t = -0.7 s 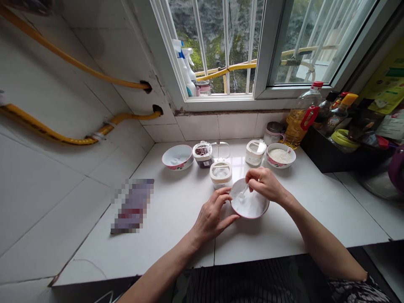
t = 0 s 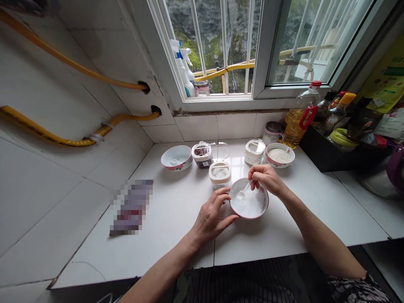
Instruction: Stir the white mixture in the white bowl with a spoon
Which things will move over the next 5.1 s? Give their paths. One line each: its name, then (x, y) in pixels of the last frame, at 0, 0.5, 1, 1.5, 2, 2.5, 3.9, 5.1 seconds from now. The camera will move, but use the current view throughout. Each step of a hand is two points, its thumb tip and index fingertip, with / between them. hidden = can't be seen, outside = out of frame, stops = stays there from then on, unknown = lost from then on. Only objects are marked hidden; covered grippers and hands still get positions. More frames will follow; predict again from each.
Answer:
small white plastic spoon: (245, 189) (244, 179) (228, 172) (246, 195) (245, 190) (241, 199) (227, 172) (239, 195)
right hand: (253, 178)/(249, 181) (254, 171)/(251, 171) (243, 173)/(236, 176) (250, 187)/(247, 193) (252, 180)/(249, 183) (246, 189)/(243, 194) (242, 174)/(235, 176) (247, 185)/(243, 191)

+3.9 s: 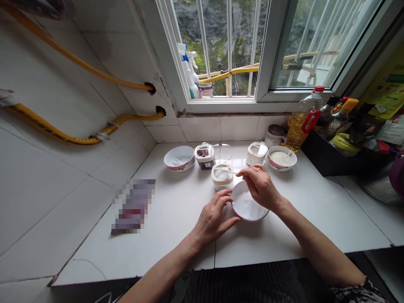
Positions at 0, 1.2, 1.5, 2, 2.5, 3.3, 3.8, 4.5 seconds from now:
small white plastic spoon: (230, 173) (241, 197) (246, 192) (242, 200) (248, 189) (232, 171) (248, 190) (247, 192)
right hand: (245, 175)/(238, 178) (249, 188)/(245, 193) (254, 181)/(250, 187) (249, 191)/(244, 196) (257, 177)/(254, 180) (245, 171)/(242, 172) (257, 181)/(253, 186) (255, 181)/(252, 184)

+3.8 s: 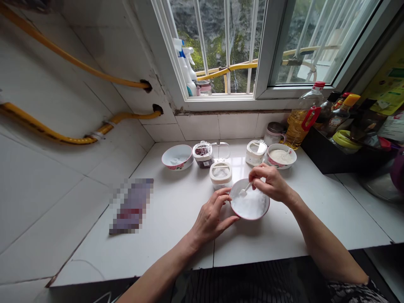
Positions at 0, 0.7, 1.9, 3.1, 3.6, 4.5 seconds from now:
small white plastic spoon: (247, 189) (245, 191) (235, 165) (245, 192) (241, 196) (244, 192)
right hand: (255, 179)/(251, 185) (254, 180)/(250, 183) (247, 167)/(244, 167) (253, 182)/(249, 188) (248, 186)/(246, 192) (250, 182)/(248, 188)

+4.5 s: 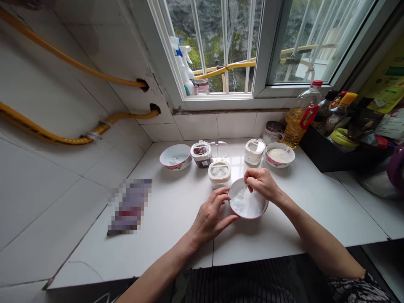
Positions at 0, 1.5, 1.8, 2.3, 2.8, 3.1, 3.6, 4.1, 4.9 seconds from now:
small white plastic spoon: (243, 191) (248, 185) (240, 192) (243, 188) (243, 191) (241, 193) (244, 188) (237, 167) (244, 194)
right hand: (249, 181)/(247, 187) (254, 174)/(249, 178) (246, 185)/(243, 190) (250, 179)/(248, 183) (248, 183)/(246, 188) (247, 184)/(245, 189) (253, 176)/(250, 178) (249, 164)/(247, 165) (248, 186)/(245, 191)

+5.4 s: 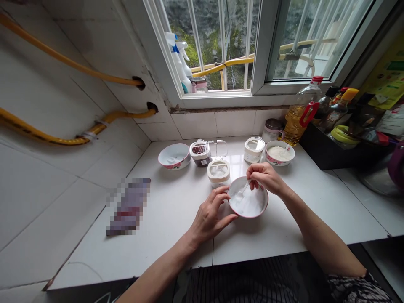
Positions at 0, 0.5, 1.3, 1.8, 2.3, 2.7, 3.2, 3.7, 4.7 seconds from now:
small white plastic spoon: (245, 188) (244, 183) (246, 181) (241, 195) (245, 187) (245, 183) (240, 171) (226, 169) (250, 186)
right hand: (252, 178)/(249, 181) (255, 171)/(252, 173) (253, 173)/(248, 176) (247, 187)/(244, 192) (253, 175)/(250, 178) (253, 173)/(250, 174) (250, 165)/(249, 164) (240, 169)/(234, 173) (258, 177)/(254, 180)

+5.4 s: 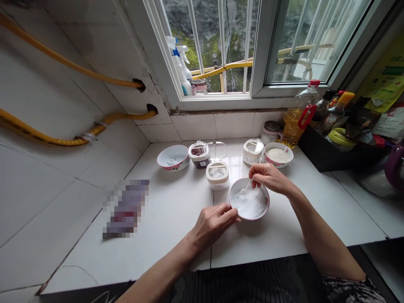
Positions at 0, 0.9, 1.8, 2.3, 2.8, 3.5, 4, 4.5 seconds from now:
small white plastic spoon: (247, 186) (247, 187) (249, 188) (247, 189) (242, 192) (238, 197) (244, 188) (246, 182)
left hand: (236, 216)/(236, 214) (241, 218)/(228, 187) (236, 217)/(231, 206) (231, 213)/(228, 202) (232, 215)/(224, 202) (233, 215)/(225, 203) (233, 215)/(226, 203) (236, 216)/(232, 204)
right hand: (255, 178)/(250, 182) (255, 179)/(251, 182) (257, 180)/(254, 182) (255, 179)/(251, 181) (249, 183)/(246, 185) (246, 187)/(242, 190) (251, 178)/(247, 180) (253, 171)/(252, 173)

